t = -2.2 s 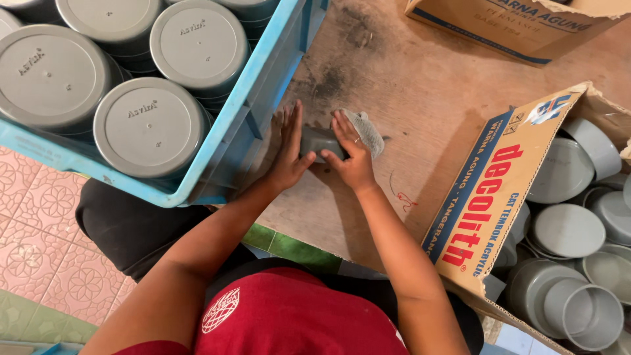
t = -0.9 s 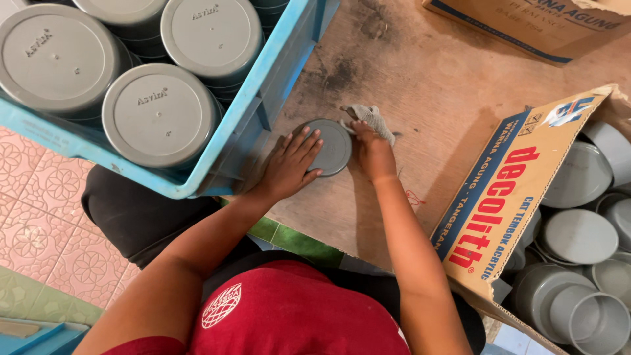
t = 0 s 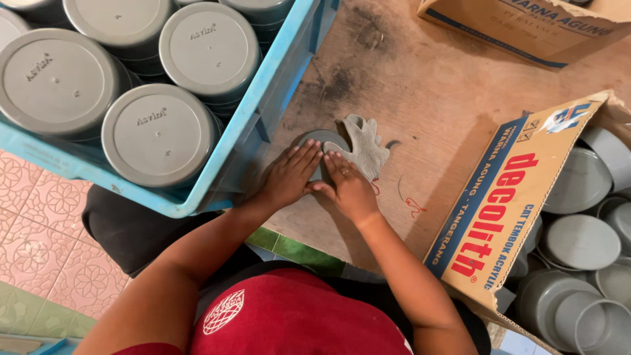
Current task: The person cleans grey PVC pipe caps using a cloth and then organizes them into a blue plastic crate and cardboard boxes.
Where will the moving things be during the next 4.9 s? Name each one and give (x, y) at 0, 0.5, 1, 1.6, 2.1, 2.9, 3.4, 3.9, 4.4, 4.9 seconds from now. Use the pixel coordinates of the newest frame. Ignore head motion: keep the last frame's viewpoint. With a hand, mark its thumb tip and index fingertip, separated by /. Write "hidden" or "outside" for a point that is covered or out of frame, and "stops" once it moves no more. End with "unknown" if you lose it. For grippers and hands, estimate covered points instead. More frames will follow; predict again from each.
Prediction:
grey cloth glove rag: (364, 147) (366, 148) (365, 147) (367, 145) (365, 141) (364, 153) (367, 159) (364, 162) (368, 164) (374, 158)
left hand: (324, 185)/(322, 153) (325, 184)/(323, 152) (325, 182)/(323, 152) (324, 183)/(322, 152) (323, 182)/(320, 153) (324, 183)/(323, 152) (321, 188)/(324, 133) stops
right hand: (313, 187)/(324, 156) (318, 189)/(334, 160) (318, 188)/(333, 157) (320, 178)/(331, 150) (309, 158)/(323, 131) (310, 200)/(330, 167) (307, 201)/(325, 166) (309, 213)/(319, 177) (314, 200)/(325, 168) (325, 185)/(336, 156)

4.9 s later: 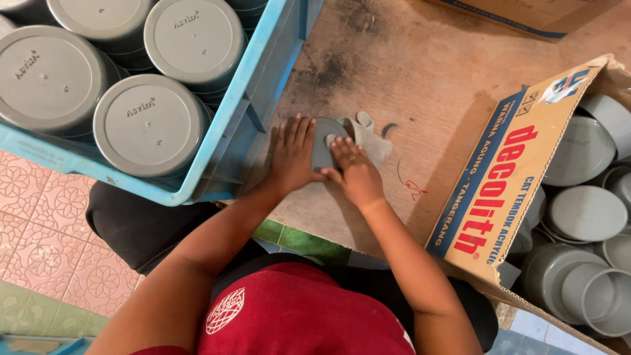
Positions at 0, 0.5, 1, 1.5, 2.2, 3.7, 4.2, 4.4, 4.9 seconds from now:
grey cloth glove rag: (370, 142) (371, 142) (366, 147) (367, 145) (373, 141) (356, 149) (361, 147) (370, 143) (365, 147)
left hand: (326, 177)/(314, 121) (320, 181)/(314, 117) (321, 179)/(329, 118) (328, 164)/(307, 123) (318, 183)/(326, 118) (315, 181)/(317, 118) (319, 179)/(317, 119) (325, 183)/(315, 122) (318, 179)/(323, 121)
right hand: (322, 172)/(332, 143) (321, 170)/(334, 142) (310, 187)/(323, 154) (318, 183)/(324, 154) (324, 165)/(339, 138) (299, 193)/(308, 159) (310, 185)/(320, 153) (320, 170)/(336, 140) (309, 186)/(321, 153)

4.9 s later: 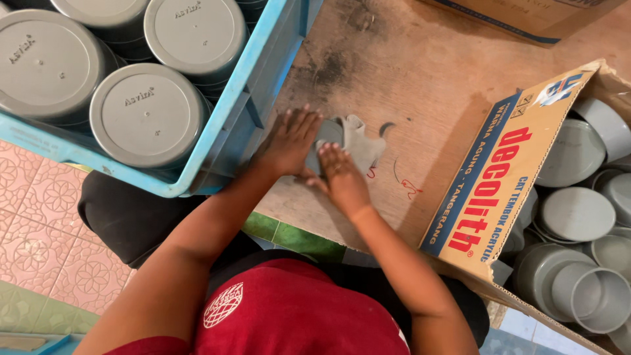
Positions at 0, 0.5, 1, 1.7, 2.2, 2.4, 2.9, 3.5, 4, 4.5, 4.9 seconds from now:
left hand: (315, 176)/(321, 118) (318, 179)/(324, 120) (331, 178)/(318, 120) (312, 184)/(331, 122) (317, 187)/(332, 123) (317, 185)/(333, 123) (317, 181)/(331, 123) (334, 187)/(314, 127) (310, 186)/(323, 122) (322, 189)/(331, 130) (327, 190)/(312, 135)
right hand: (305, 182)/(318, 149) (305, 198)/(313, 166) (326, 175)/(337, 147) (304, 193)/(314, 161) (312, 184)/(322, 155) (317, 175)/(333, 145) (300, 199)/(311, 165) (332, 170)/(342, 144) (314, 171)/(327, 142) (314, 196)/(326, 165) (312, 196)/(328, 164)

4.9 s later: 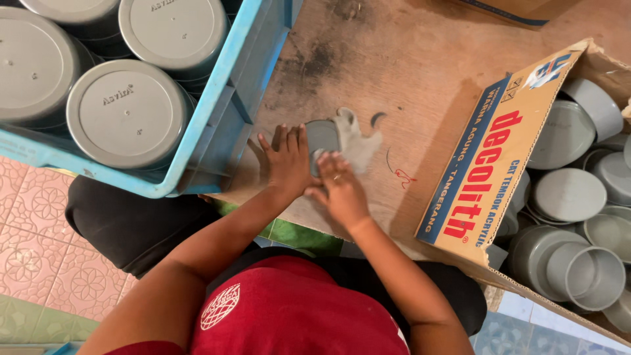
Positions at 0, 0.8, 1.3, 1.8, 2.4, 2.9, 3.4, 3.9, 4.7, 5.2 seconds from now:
grey cloth glove rag: (357, 142) (349, 148) (357, 142) (369, 138) (351, 145) (366, 137) (351, 132) (362, 131) (376, 128) (376, 128)
left hand: (320, 183)/(301, 128) (308, 184)/(324, 123) (318, 180)/(317, 121) (322, 182)/(318, 118) (320, 178)/(325, 119) (332, 182)/(309, 126) (318, 186)/(307, 125) (332, 189)/(309, 125) (319, 189)/(313, 123) (319, 190)/(317, 122)
right hand: (304, 190)/(319, 157) (296, 203)/(308, 167) (312, 184)/(322, 156) (321, 174)/(338, 146) (311, 193)/(318, 163) (331, 173)/(340, 147) (300, 178)/(309, 141) (321, 174)/(337, 136) (325, 195)/(324, 124) (324, 192)/(327, 124)

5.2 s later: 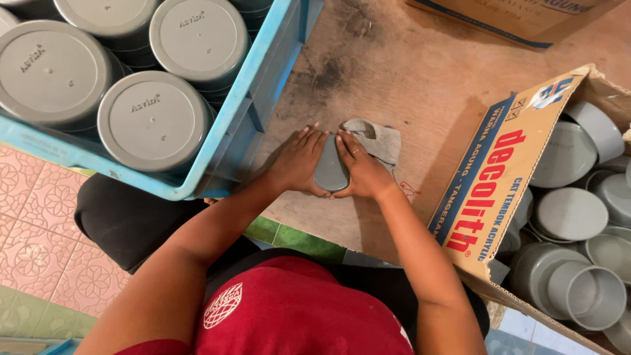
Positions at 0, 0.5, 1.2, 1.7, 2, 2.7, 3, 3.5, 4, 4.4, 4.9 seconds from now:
grey PVC pipe cap: (330, 162) (343, 159) (249, 123) (69, 33) outside outside outside outside outside outside outside
left hand: (328, 199)/(328, 133) (337, 207)/(338, 114) (282, 185)/(237, 50) (164, 129)/outside (29, 72)/outside outside outside outside outside outside outside
right hand: (332, 201)/(338, 136) (348, 208)/(353, 123) (286, 183)/(266, 62) (171, 124)/outside (37, 69)/outside outside outside outside outside outside outside

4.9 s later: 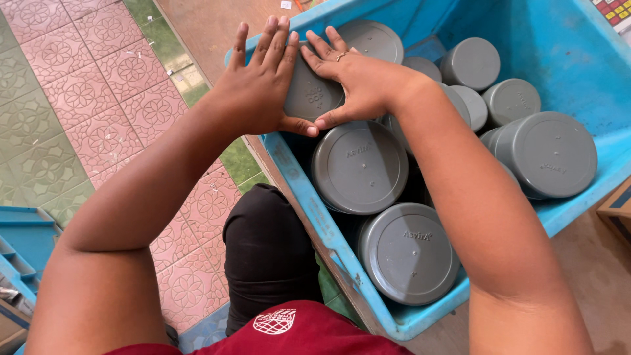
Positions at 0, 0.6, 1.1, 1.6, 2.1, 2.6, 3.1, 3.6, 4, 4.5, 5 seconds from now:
grey PVC pipe cap: (309, 87) (310, 84) (344, 42) (344, 42) (344, 42) hidden hidden hidden hidden hidden hidden
left hand: (317, 136)/(295, 33) (322, 133)/(301, 33) (335, 118)/(317, 6) (494, 178)/(512, 19) outside outside outside outside outside outside outside
right hand: (316, 131)/(300, 47) (317, 128)/(305, 44) (329, 110)/(319, 16) (509, 177)/(523, 36) outside outside outside outside outside outside outside

